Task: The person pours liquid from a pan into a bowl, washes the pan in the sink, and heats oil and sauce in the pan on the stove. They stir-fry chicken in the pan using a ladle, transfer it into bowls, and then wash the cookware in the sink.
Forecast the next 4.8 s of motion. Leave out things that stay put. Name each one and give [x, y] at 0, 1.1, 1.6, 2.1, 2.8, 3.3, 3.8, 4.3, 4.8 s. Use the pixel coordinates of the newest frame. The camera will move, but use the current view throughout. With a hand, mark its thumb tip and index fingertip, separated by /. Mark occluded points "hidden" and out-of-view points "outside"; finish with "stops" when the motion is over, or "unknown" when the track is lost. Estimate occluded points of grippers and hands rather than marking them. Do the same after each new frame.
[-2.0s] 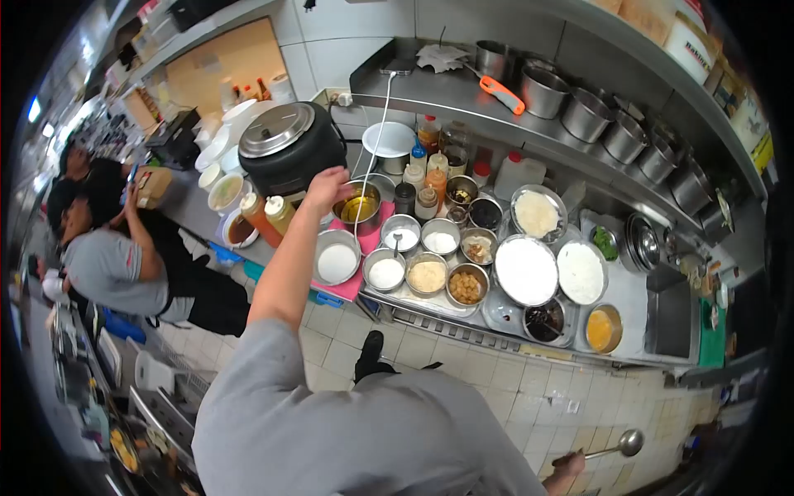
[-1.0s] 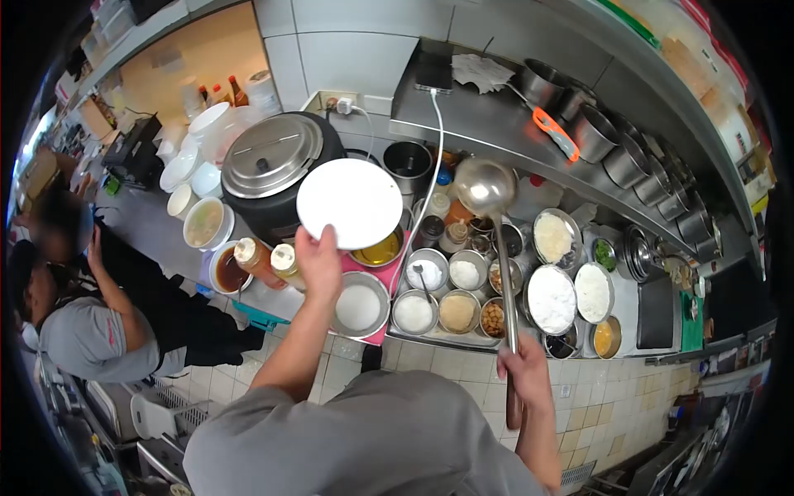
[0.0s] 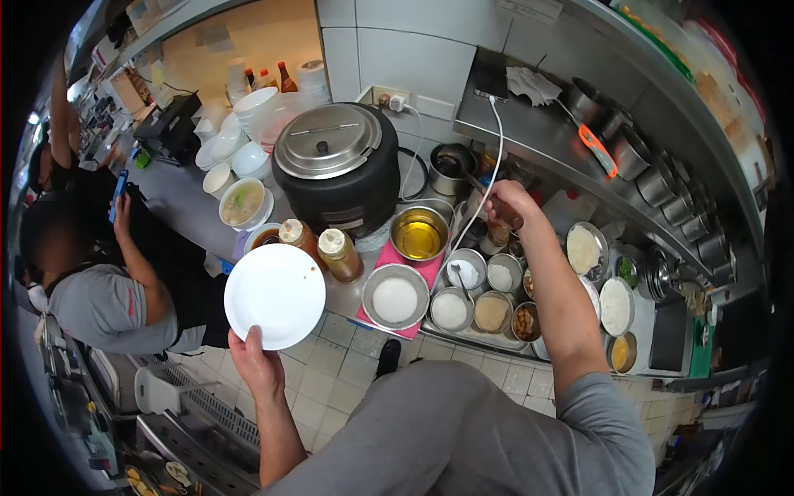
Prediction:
steel ladle with wooden handle: [478, 186] [474, 188] [476, 195] [475, 199] [491, 217] [561, 273] [571, 467] outside outside
white plate: [274, 296] [301, 294] [313, 285] [317, 280] [363, 252] [427, 199] [438, 156] hidden hidden
left hand: [254, 325]/[248, 313] [275, 318]/[271, 305] [288, 306]/[284, 296] [292, 300]/[287, 287] [340, 265]/[337, 255] [412, 200]/[413, 195] [442, 161]/[442, 160] unknown
right hand: [487, 189]/[486, 192] [479, 183]/[478, 185] [482, 199]/[479, 203] [482, 200]/[478, 204] [507, 217]/[500, 223] [593, 311]/[569, 301] outside unknown

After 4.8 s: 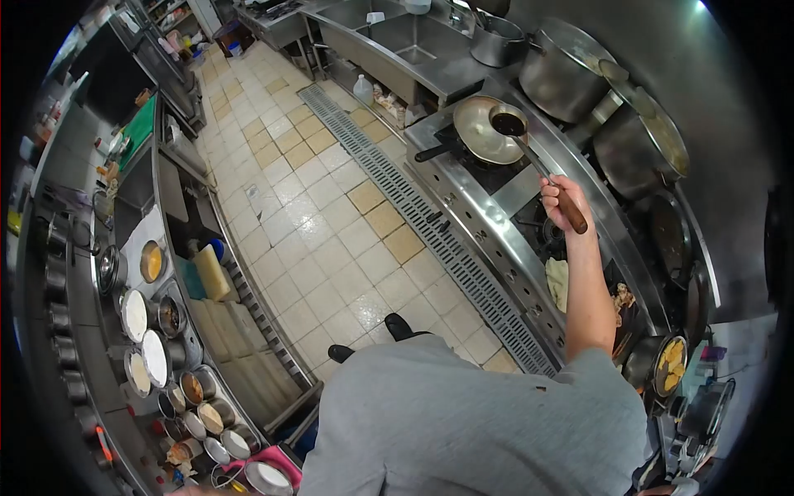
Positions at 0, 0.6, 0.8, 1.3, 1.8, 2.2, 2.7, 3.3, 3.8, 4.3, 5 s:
steel ladle with wooden handle: [538, 165] [559, 207] [548, 249] [541, 272] [539, 262] [548, 196] [518, 159] [444, 153] [247, 254] [224, 293] [205, 302]
steel frying pan with black handle: [488, 130] [488, 130] [488, 130] [453, 101] [483, 125] [491, 130] stops
left hand: [163, 493]/outside [386, 271]/[383, 250] [431, 169]/[426, 148] [429, 160]/[426, 164] [431, 155]/[426, 151] [453, 159]/[446, 146] [388, 216]/[379, 204] [283, 395]/[273, 394] [188, 382]/[189, 380] [198, 380]/[198, 380] [211, 366]/[210, 368]
right hand: [553, 170]/[546, 176] [583, 227]/[567, 223] [577, 280]/[557, 271] [568, 315]/[552, 306] [570, 305]/[551, 292] [574, 225]/[557, 217] [517, 177]/[516, 178] [425, 182]/[425, 185] [258, 254]/[259, 255] [232, 278]/[236, 283] [206, 278]/[210, 283]

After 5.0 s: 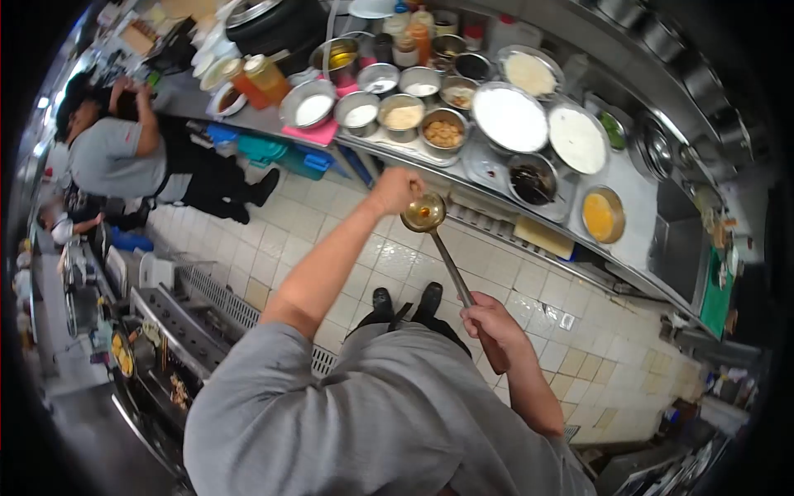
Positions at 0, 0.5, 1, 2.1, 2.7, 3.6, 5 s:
steel ladle with wooden handle: [455, 275] [351, 248] [305, 284] [361, 360] [349, 483] outside outside
small black frying pan: [175, 394] [175, 394] [175, 394] [175, 394] [175, 394] [175, 394] outside
browned chicken pieces: [179, 392] [179, 392] [179, 392] [179, 392] [179, 392] [179, 392] [288, 494]
left hand: [418, 190]/[419, 185] [358, 260]/[370, 269] [313, 276]/[320, 270] [377, 373]/[373, 361] outside/[359, 495] outside outside
right hand: [466, 309]/[460, 304] [356, 269]/[354, 273] [457, 87]/[462, 81] [406, 84]/[404, 87] [300, 470]/[301, 458] [237, 463]/[243, 459] [281, 486]/[281, 480]

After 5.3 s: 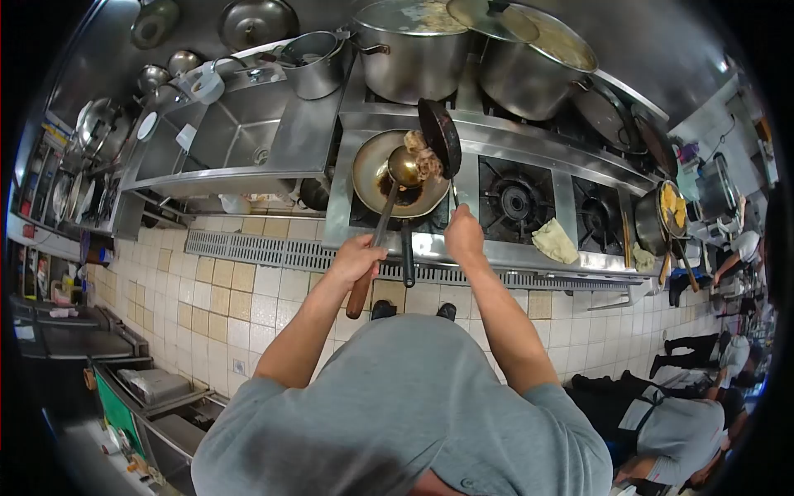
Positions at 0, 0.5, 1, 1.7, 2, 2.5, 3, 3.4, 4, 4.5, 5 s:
steel ladle with wooden handle: [382, 227] [368, 230] [385, 230] [434, 238] [447, 222] [432, 232] [432, 225] stops
small black frying pan: [439, 139] [572, 178] [594, 209] stops
wooden-handled strainer with fried yellow pieces: [672, 208] [672, 208] [672, 208] [672, 208] [672, 208] [672, 208] [672, 208] [672, 208] [672, 208] [672, 211] [662, 134]
browned chicken pieces: [423, 156] [402, 183] stops
left hand: [385, 248]/[384, 248] [379, 258]/[375, 243] [407, 263]/[405, 233] [445, 247]/[441, 244] [411, 242]/[417, 250] [391, 257]/[421, 265] [387, 346]/[375, 341] [486, 339]/[478, 330] [437, 358]/[427, 348] [454, 329]/[448, 325] [422, 363]/[416, 360]
right hand: [454, 211]/[459, 215] [566, 224]/[562, 230] [605, 246]/[605, 248] [486, 274]/[482, 277] [482, 268]/[480, 244] [450, 268]/[449, 272] [585, 308]/[583, 307] [609, 271]/[607, 269] [615, 282]/[607, 282] [682, 267]/[672, 263] [684, 212]/[680, 213]

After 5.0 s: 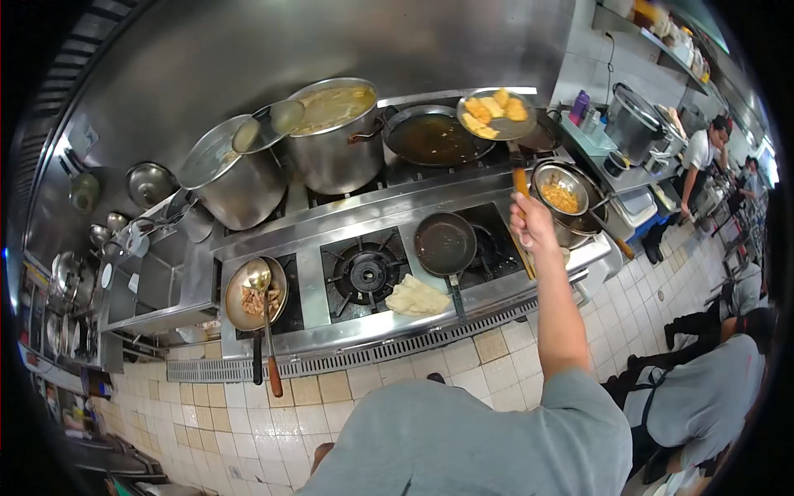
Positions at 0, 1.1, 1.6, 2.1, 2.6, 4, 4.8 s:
steel ladle with wooden handle: [267, 326] [267, 326] [267, 326] [268, 332] [262, 336] [258, 347] [278, 338]
steel frying pan with black handle: [256, 294] [256, 294] [256, 294] [256, 294] [256, 294] [237, 311] [229, 308]
wooden-handled strainer with fried yellow pieces: [496, 115] [438, 139] stops
browned chicken pieces: [259, 300] [259, 300] [259, 300] [259, 300] [259, 300] [246, 314] [231, 312]
left hand: [336, 441]/[333, 439] [334, 439]/[334, 439] [331, 454]/[330, 453] [282, 453]/[282, 450] [264, 471]/[260, 467] [228, 365]/[228, 372] [239, 360]/[244, 363]
right hand: [519, 191]/[516, 196] [470, 172]/[457, 185] [409, 387]/[414, 391] [268, 359]/[267, 373] [265, 379]/[272, 377] [266, 392]/[274, 388] [279, 385]/[286, 381]

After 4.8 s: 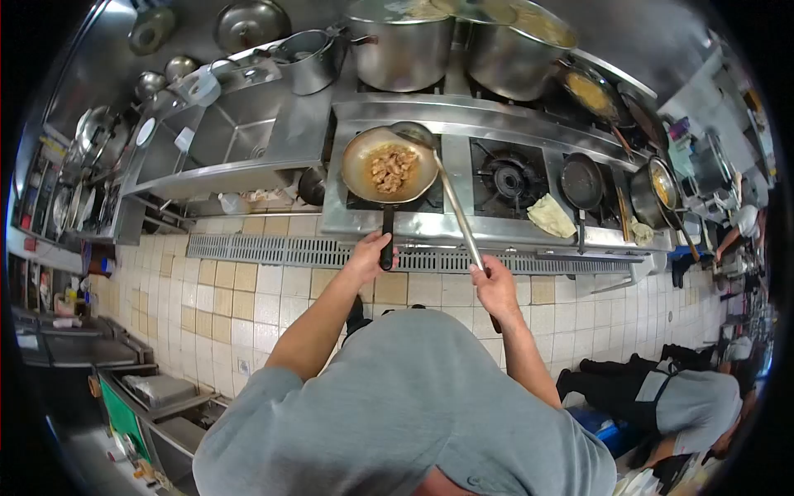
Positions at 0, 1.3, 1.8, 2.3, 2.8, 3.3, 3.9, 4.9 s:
steel ladle with wooden handle: [458, 213] [443, 198] [437, 200] [451, 202] [438, 200] [446, 200] stops
left hand: [387, 230]/[388, 236] [309, 350]/[306, 347] [319, 289]/[318, 288] [310, 318]/[311, 317] [316, 310]/[316, 310] [316, 310]/[315, 310] [316, 310]/[315, 310] [383, 217]/[394, 224]
right hand: [471, 267]/[473, 263] [469, 249]/[462, 251] [473, 249]/[464, 266] [475, 251]/[466, 264] [470, 248]/[461, 262] [472, 250]/[464, 264] [471, 248]/[464, 263] [463, 249]/[458, 254]

